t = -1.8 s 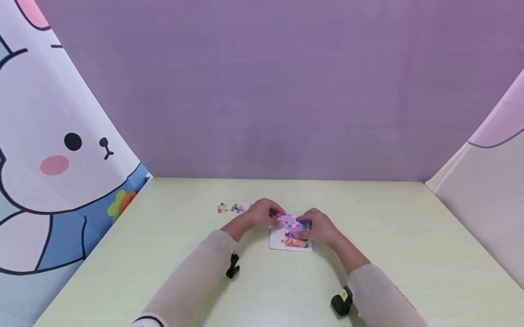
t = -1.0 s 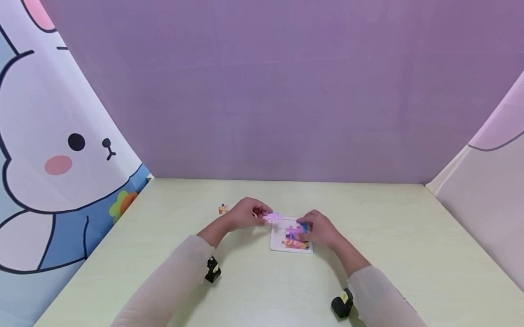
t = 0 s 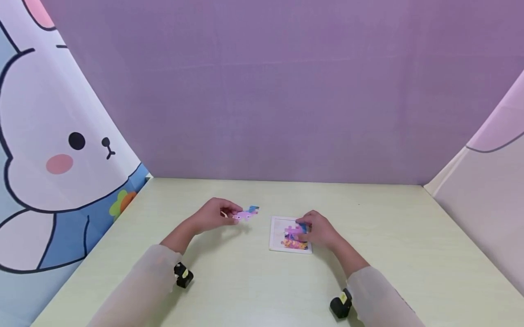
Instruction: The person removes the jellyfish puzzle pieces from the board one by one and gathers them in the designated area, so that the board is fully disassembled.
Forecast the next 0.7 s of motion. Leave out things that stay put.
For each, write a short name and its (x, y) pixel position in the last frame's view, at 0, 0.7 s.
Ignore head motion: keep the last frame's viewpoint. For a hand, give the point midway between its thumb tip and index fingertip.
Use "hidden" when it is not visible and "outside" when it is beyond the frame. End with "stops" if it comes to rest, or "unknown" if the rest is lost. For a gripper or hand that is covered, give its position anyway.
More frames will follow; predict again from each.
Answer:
pink puzzle piece with jellyfish eyes: (242, 216) (223, 220)
left hand: (239, 218) (218, 221)

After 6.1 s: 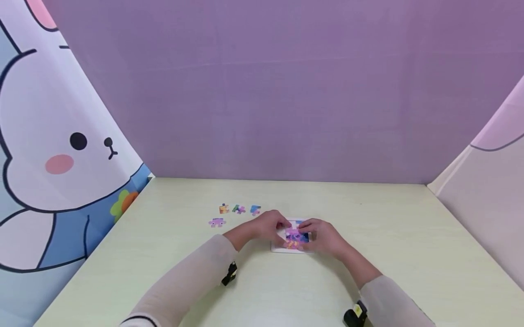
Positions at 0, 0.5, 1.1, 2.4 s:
purple and pink center puzzle piece: (292, 234) (292, 233) (292, 232) (271, 230)
left hand: (287, 237) (288, 236) (287, 234) (269, 230)

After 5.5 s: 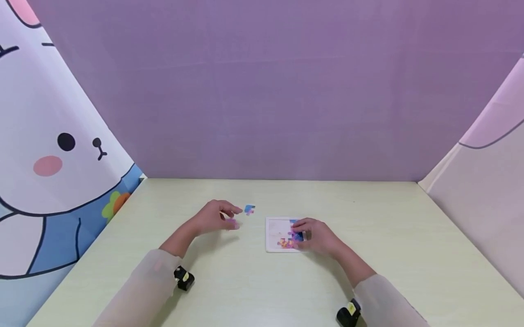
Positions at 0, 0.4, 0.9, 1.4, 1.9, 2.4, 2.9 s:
left hand: (238, 219) (248, 221) (262, 229) (277, 236) (282, 245) stops

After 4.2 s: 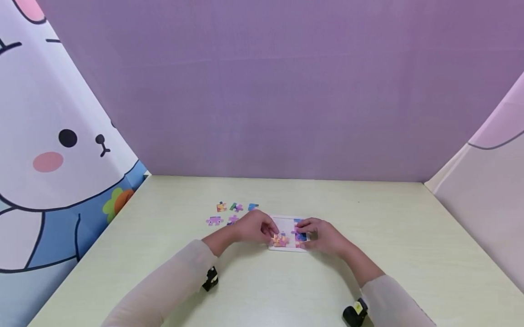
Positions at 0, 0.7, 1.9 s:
orange and pink puzzle piece: (280, 241) (268, 233) (249, 223)
left hand: (273, 240) (260, 233) (243, 222)

